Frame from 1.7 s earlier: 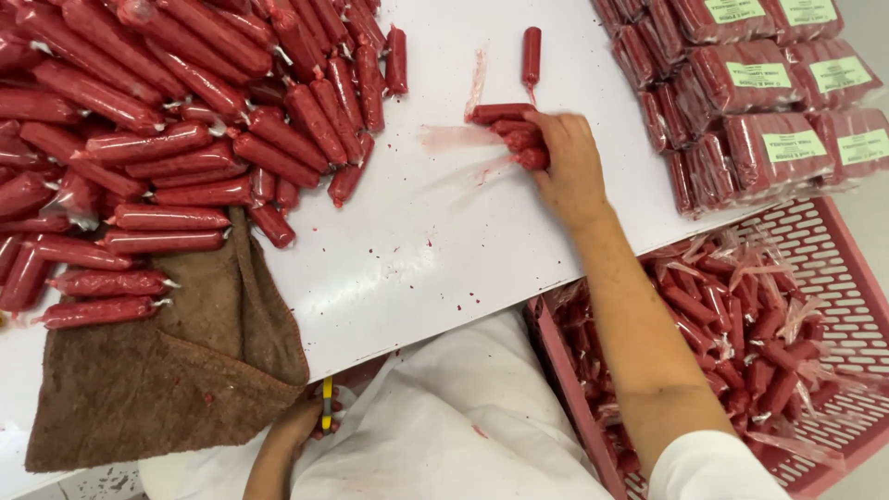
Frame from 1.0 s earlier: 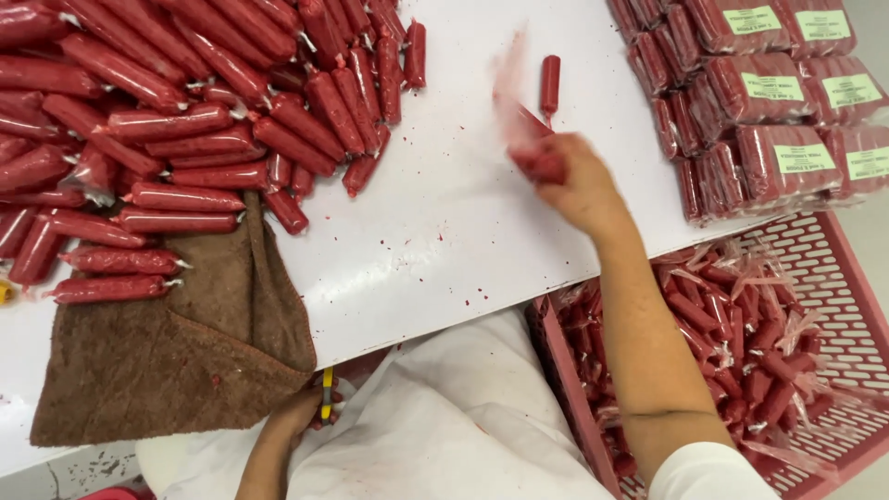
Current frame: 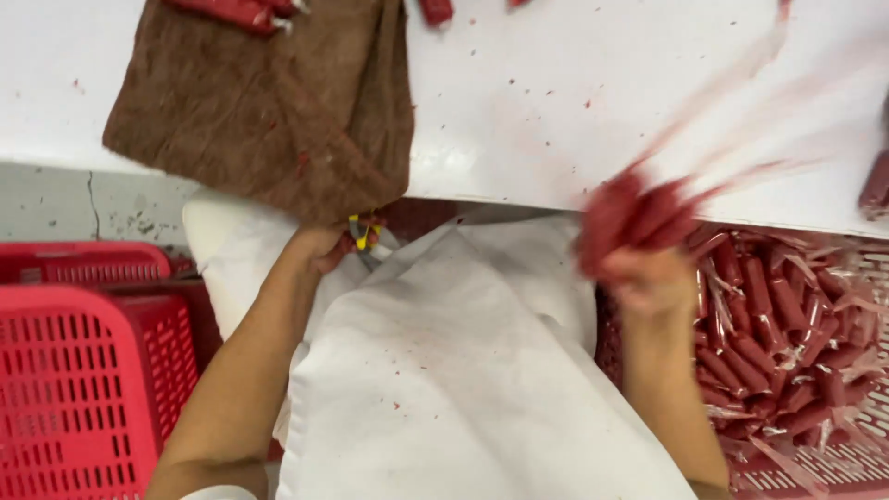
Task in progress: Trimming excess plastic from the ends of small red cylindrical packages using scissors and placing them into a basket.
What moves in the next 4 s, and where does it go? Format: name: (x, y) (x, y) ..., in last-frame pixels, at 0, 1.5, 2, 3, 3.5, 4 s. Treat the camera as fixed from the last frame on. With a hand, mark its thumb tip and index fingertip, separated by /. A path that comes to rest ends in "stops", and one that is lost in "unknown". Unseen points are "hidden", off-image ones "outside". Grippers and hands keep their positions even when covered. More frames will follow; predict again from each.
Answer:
yellow-handled scissors: (363, 236) (368, 267) (372, 266) (360, 242) (381, 228) (376, 231)
bunch of red sausages: (632, 222) (447, 219) (445, 220) (456, 252) hidden hidden
left hand: (366, 212)/(372, 211) (368, 291)/(376, 250) (358, 292)/(378, 250) (362, 242)/(359, 235) (385, 228)/(382, 222) (379, 225)/(386, 238)
right hand: (637, 168)/(655, 168) (439, 241)/(446, 217) (424, 246)/(433, 211) (444, 290)/(439, 236) unknown

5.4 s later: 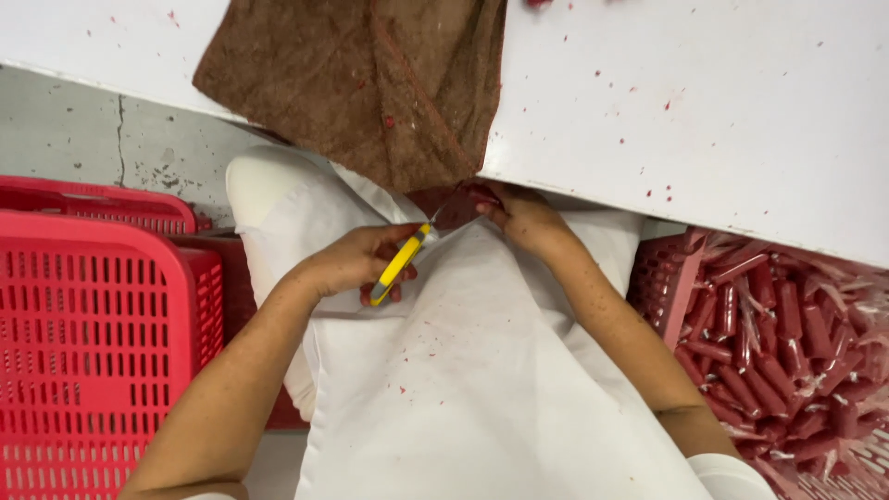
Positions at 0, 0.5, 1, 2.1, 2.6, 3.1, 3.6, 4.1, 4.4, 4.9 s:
yellow-handled scissors: (413, 247) (394, 229) (388, 226) (411, 198) (417, 201) (419, 200) (421, 207) (422, 200) (411, 202) (384, 201)
single red sausage: (481, 196) (456, 214) hidden hidden hidden hidden hidden hidden hidden hidden
bunch of red sausages: hidden hidden hidden (820, 355) (870, 430) (886, 460) (724, 399) (766, 427) (730, 392) (669, 359)
left hand: (403, 278)/(418, 230) (391, 240)/(403, 202) (409, 216)/(414, 208) (416, 208)/(416, 201) (420, 207)/(422, 202) (425, 211)/(424, 206) (426, 212)/(427, 206) (430, 205)/(429, 201) (420, 203)/(425, 195) (405, 201)/(400, 189)
right hand: (473, 201)/(481, 184) (460, 223)/(442, 192) (471, 140)/(466, 39) (808, 369)/(827, 354) (844, 439)/(864, 417) (839, 446)/(884, 440) (708, 402)/(754, 401) (739, 437)/(755, 425) (719, 403)/(746, 388) (646, 383)/(666, 341)

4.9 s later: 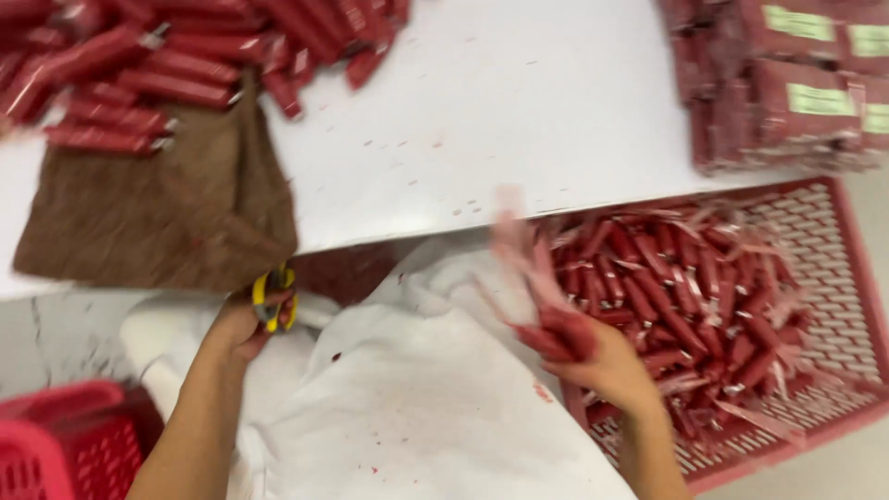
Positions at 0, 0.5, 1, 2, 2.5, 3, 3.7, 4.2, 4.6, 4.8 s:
yellow-handled scissors: (275, 297) (264, 371) (300, 336) (283, 340) (288, 334) (293, 309) (284, 302) (303, 288) (312, 288) (313, 290)
bunch of red sausages: (558, 336) (385, 264) (381, 268) (365, 269) (365, 272) (402, 160) hidden hidden hidden hidden
left hand: (293, 289)/(287, 282) (265, 388)/(284, 359) (303, 362)/(305, 320) (282, 368)/(295, 325) (291, 358)/(299, 316) (286, 314)/(296, 288) (296, 304)/(296, 287) (313, 297)/(313, 283) (320, 296)/(322, 290) (322, 296)/(320, 282)
right hand: (547, 366)/(552, 322) (374, 279)/(381, 266) (374, 286)/(379, 270) (372, 301)/(370, 272) (383, 297)/(379, 274) (388, 212)/(382, 158) (423, 161)/(454, 89) (656, 301)/(672, 282) (619, 307)/(650, 283) (646, 327)/(650, 305)

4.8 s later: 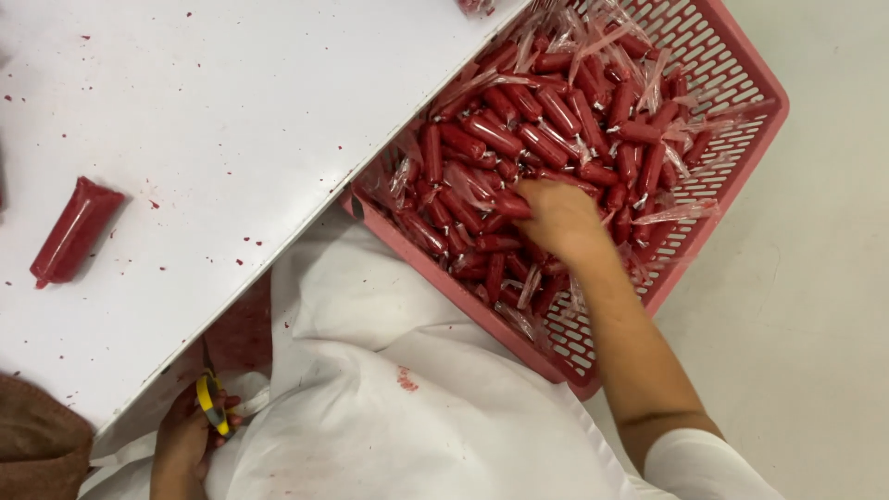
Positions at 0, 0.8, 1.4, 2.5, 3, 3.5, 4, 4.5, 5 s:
yellow-handled scissors: (211, 397) (212, 396) (215, 392) (200, 401) (153, 499) outside outside outside outside
bunch of red sausages: (514, 204) (666, 99) (598, 142) (649, 107) (304, 318) (236, 357) (249, 407) (261, 377) (239, 351)
left hand: (223, 397)/(215, 382) (224, 390)/(219, 382) (226, 387)/(224, 383) (205, 390)/(206, 377) outside/(149, 477) outside outside outside outside
right hand: (525, 219)/(518, 193) (632, 119)/(658, 100) (579, 160)/(605, 104) (638, 130)/(654, 91) (338, 339)/(328, 324) (252, 371)/(228, 351) (270, 432)/(212, 408) (294, 403)/(215, 356) (264, 382)/(205, 355)

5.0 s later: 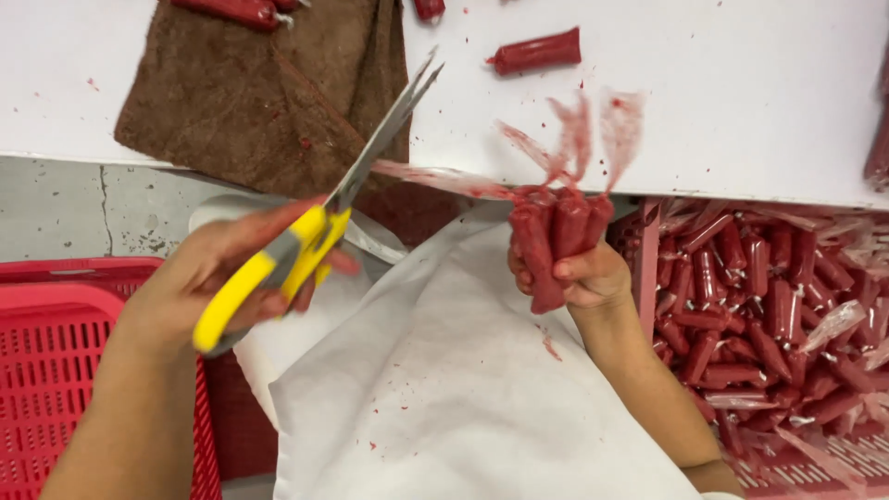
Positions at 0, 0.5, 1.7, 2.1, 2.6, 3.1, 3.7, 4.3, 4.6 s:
yellow-handled scissors: (317, 233) (340, 322) (350, 279) (336, 282) (324, 288) (340, 279) (322, 286) (324, 296) (337, 290)
bunch of red sausages: (556, 239) (459, 228) (431, 239) (418, 240) (427, 232) (426, 234) (423, 235) (423, 243) (424, 246)
left hand: (295, 309)/(332, 206) (327, 358)/(353, 301) (329, 301)/(360, 261) (320, 309)/(347, 267) (309, 318)/(339, 274) (322, 312)/(350, 264) (311, 313)/(339, 264) (310, 328)/(339, 278) (320, 323)/(348, 276)
right hand: (557, 276)/(516, 216) (459, 250)/(455, 222) (430, 266)/(422, 230) (417, 266)/(404, 229) (429, 258)/(415, 224) (427, 260)/(416, 226) (428, 264)/(414, 227) (428, 269)/(411, 229) (430, 275)/(413, 234)

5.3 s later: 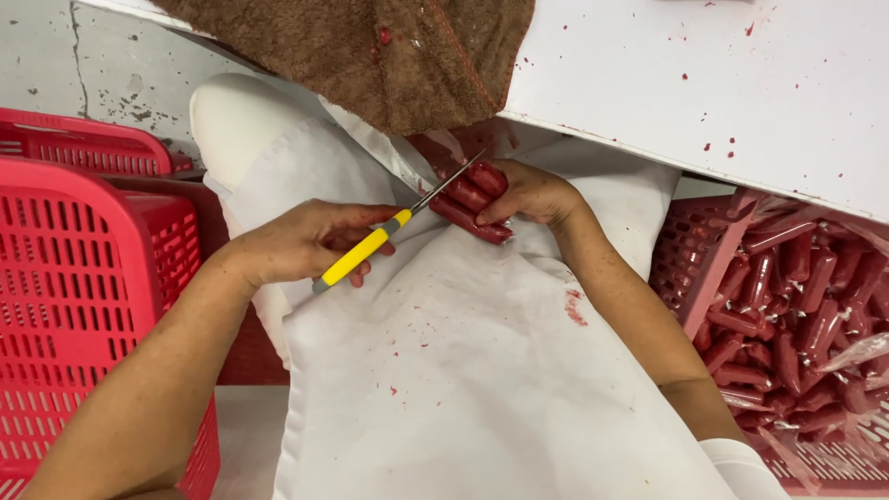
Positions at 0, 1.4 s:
yellow-handled scissors: (388, 231) (360, 239)
bunch of red sausages: (472, 196) (502, 181)
left hand: (367, 270)/(399, 217) (350, 281)/(374, 214)
right hand: (476, 231)/(454, 179) (515, 207)/(496, 181)

